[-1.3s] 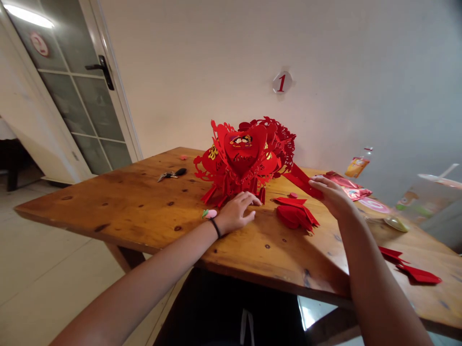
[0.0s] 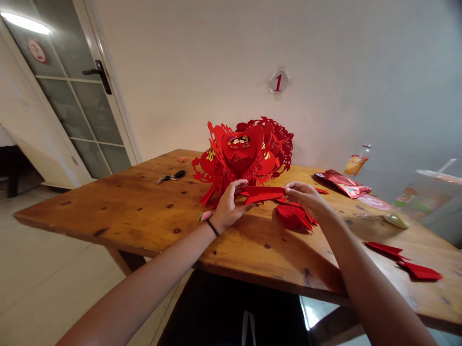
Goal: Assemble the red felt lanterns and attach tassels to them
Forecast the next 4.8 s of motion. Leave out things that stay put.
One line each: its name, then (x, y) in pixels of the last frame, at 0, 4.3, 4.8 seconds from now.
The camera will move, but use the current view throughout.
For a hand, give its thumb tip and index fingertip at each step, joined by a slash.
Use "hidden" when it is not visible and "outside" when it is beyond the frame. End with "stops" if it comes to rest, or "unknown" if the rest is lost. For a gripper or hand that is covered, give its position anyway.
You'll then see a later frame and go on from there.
long red felt tassel: (262, 194) (256, 206) (254, 206)
left hand: (256, 204)/(248, 182) (256, 207)/(250, 213) (255, 206)/(249, 213)

